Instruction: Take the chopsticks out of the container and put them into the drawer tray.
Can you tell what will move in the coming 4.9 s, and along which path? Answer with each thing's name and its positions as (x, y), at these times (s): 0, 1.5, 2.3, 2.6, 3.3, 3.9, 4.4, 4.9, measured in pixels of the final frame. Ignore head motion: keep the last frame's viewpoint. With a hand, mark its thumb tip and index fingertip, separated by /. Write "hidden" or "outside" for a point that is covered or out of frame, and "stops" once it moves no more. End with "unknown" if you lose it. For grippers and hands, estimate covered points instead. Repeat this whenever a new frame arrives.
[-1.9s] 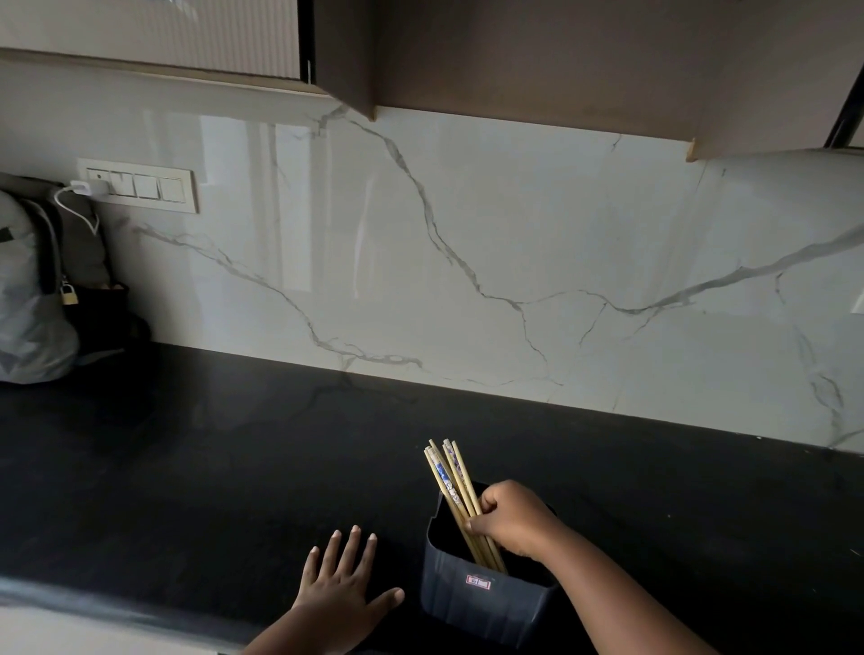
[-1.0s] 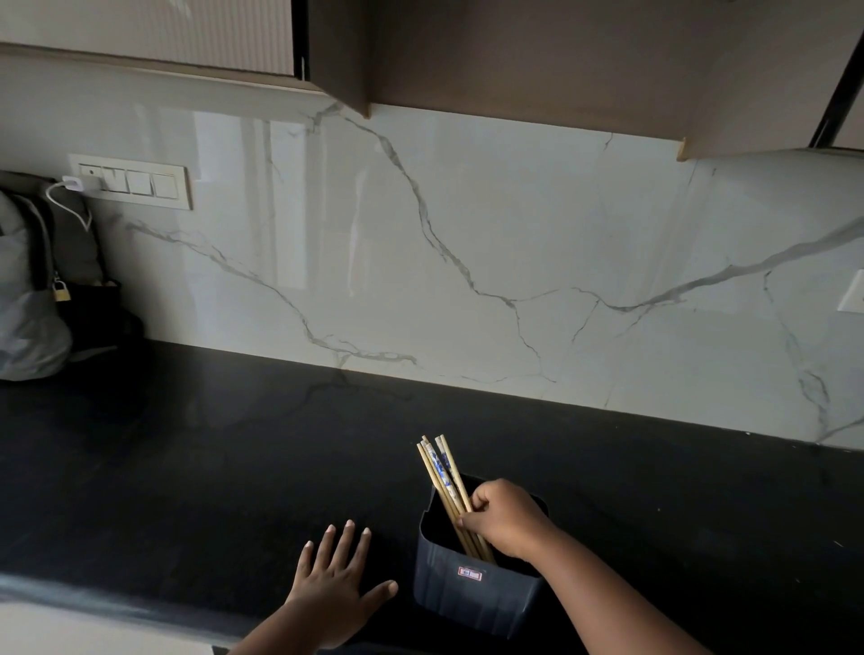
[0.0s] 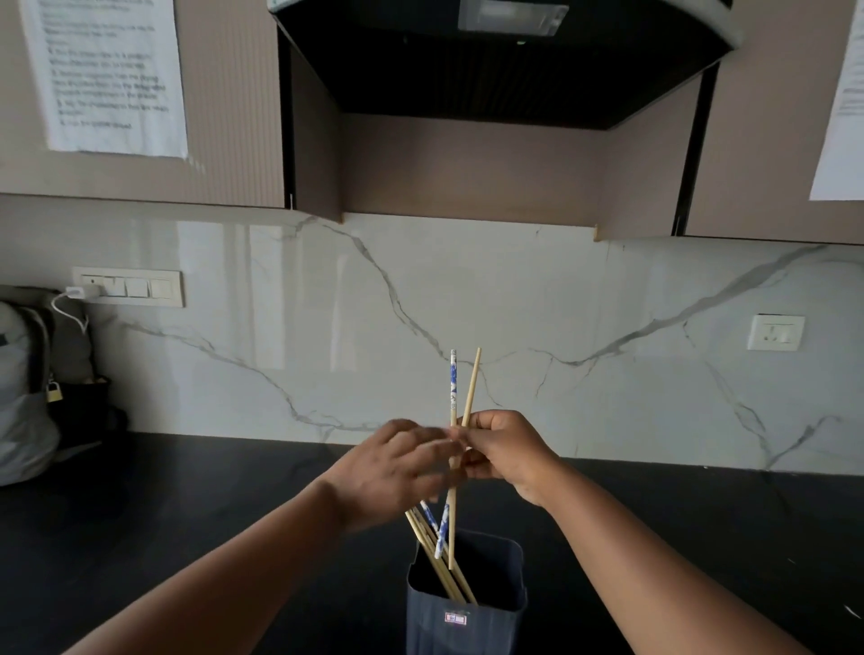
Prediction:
pair of wooden chopsticks with blue-white ends: (455, 456) (448, 489) (452, 515) outside outside outside outside hidden
left hand: (439, 478)/(464, 467) (452, 432)/(451, 427) (442, 447)/(443, 447) (357, 487)/(367, 511) (373, 643)/(348, 596) stops
right hand: (447, 427)/(445, 437) (433, 468)/(430, 460) (438, 507)/(444, 489) outside outside outside (396, 637)/(389, 618) (431, 560)/(437, 553)

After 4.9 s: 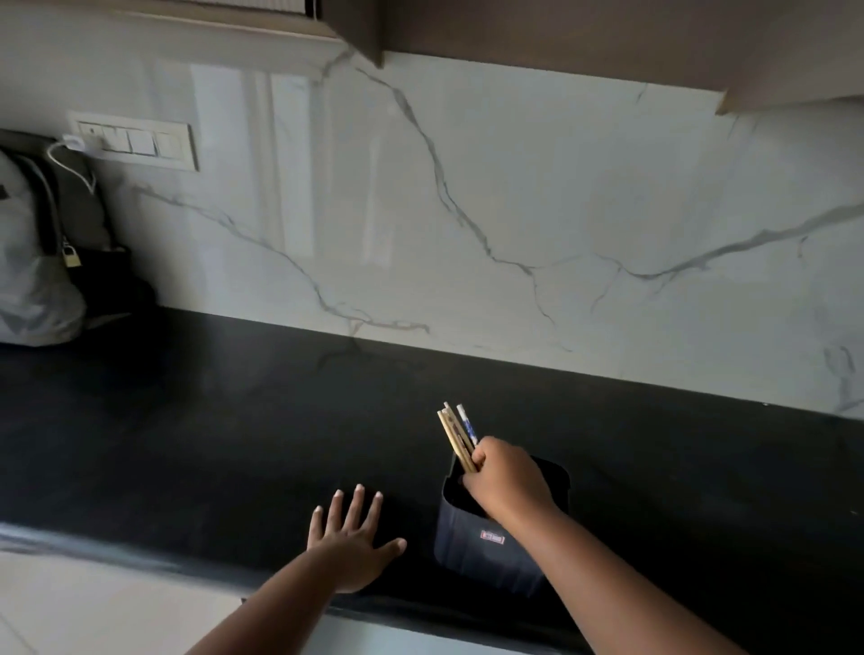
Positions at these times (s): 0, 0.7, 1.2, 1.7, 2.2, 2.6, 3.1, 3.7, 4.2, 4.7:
pair of wooden chopsticks with blue-white ends: (477, 467) (488, 466) (530, 403) (530, 374) (534, 402) (535, 406) (529, 400) (529, 409) (505, 407) outside
left hand: (403, 537)/(376, 490) (400, 542)/(375, 492) (401, 540)/(375, 485) (477, 380)/(532, 380) (538, 390)/(562, 393) (538, 392)/(573, 394) (539, 347)/(545, 338) (535, 374)/(548, 367) (508, 381)/(507, 369) (406, 476)/(402, 454)
right hand: (467, 474)/(475, 468) (468, 475)/(488, 477) (520, 375)/(517, 371) (534, 325)/(522, 321) (540, 334)/(529, 343) (552, 339)/(540, 348) (533, 345)/(532, 328) (529, 349)/(535, 338) (506, 458)/(505, 448) outside

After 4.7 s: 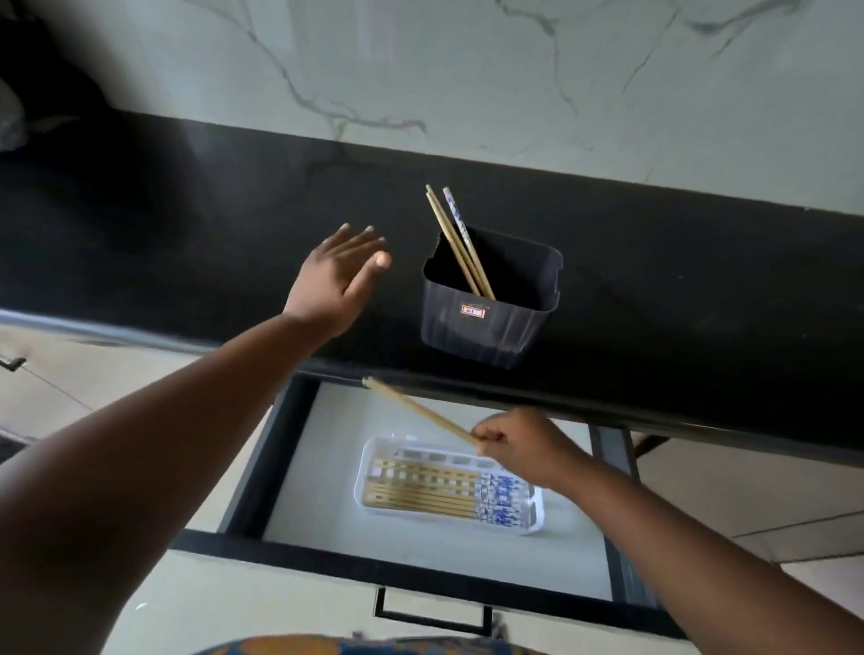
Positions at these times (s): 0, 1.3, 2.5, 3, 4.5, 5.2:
pair of wooden chopsticks with blue-white ends: (459, 431) (454, 470) hidden hidden hidden hidden
pair of wooden chopsticks with blue-white ends: (467, 247) (467, 247) (472, 259) (473, 260) (492, 85) (471, 162)
left hand: (383, 253)/(383, 241) (382, 322)/(358, 284) (384, 326)/(358, 285) (383, 325)/(357, 285) outside (513, 48)/(500, 63)
right hand: (478, 446)/(475, 452) (499, 489)/(481, 495) (473, 268)/(480, 271) (467, 266)/(471, 262) (518, 30)/(509, 23) (469, 109)/(472, 103)

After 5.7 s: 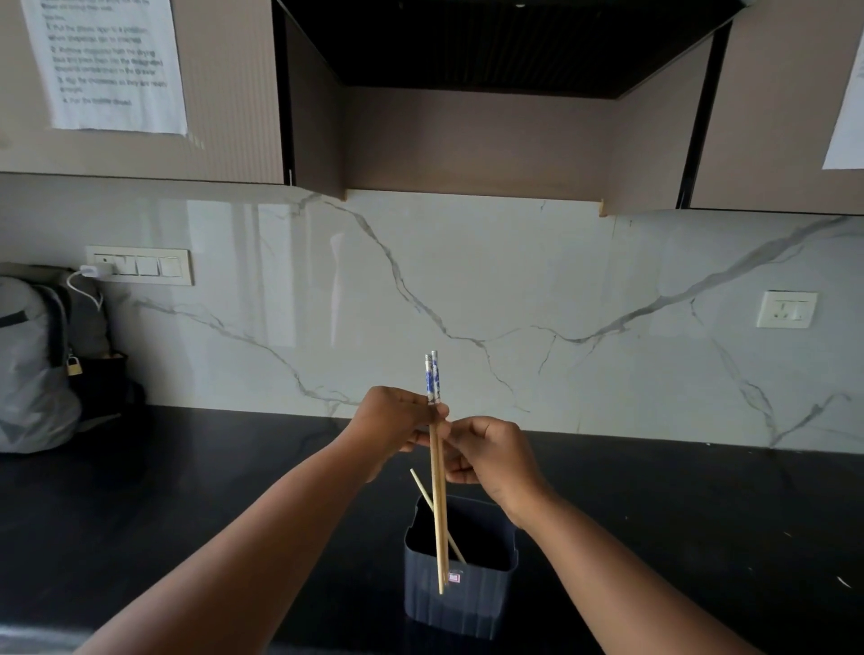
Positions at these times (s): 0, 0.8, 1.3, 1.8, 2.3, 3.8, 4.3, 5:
pair of wooden chopsticks with blue-white ends: (439, 471) (431, 445) outside outside outside hidden hidden hidden
single wooden chopstick with blue-white end: (444, 527) (444, 527) (444, 527) (444, 527) (444, 527) (439, 516) (412, 434) outside
left hand: (447, 408)/(442, 416) (431, 471)/(432, 515) (374, 574)/(355, 558) (370, 598)/(347, 557) stops
right hand: (440, 426)/(438, 439) (417, 446)/(415, 435) outside outside outside (439, 529)/(452, 535) (414, 442)/(407, 436) outside

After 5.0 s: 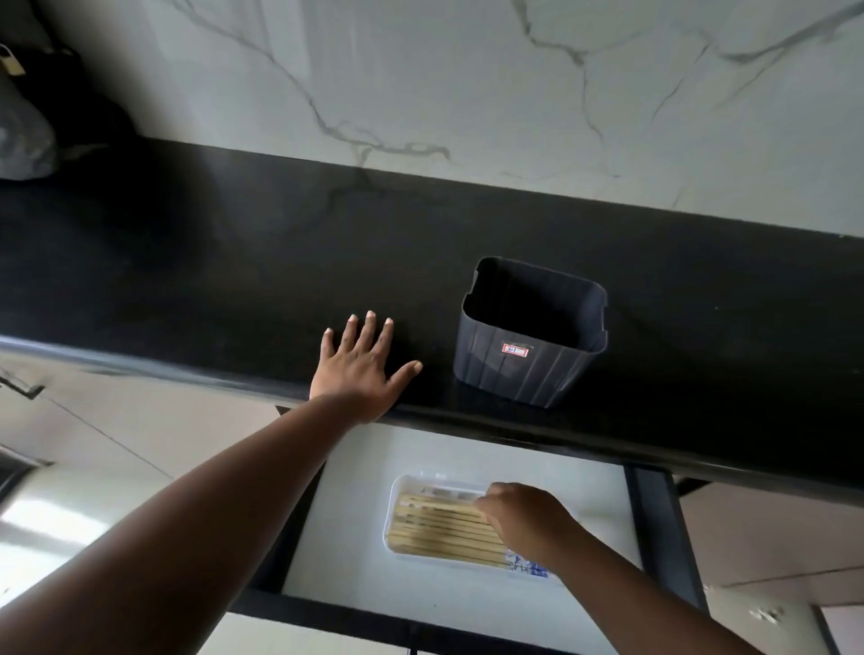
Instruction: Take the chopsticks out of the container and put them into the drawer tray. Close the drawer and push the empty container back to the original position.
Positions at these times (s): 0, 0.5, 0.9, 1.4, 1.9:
kitchen drawer with black handle: (466, 540) (466, 540) (466, 540) (481, 567) (481, 536)
left hand: (415, 360)/(386, 317) (416, 361)/(387, 317) (402, 450)/(373, 385) outside/(375, 641) outside/(362, 573)
right hand: (502, 512)/(493, 518) (500, 519)/(484, 501) (533, 557)/(525, 533) outside outside/(600, 635)

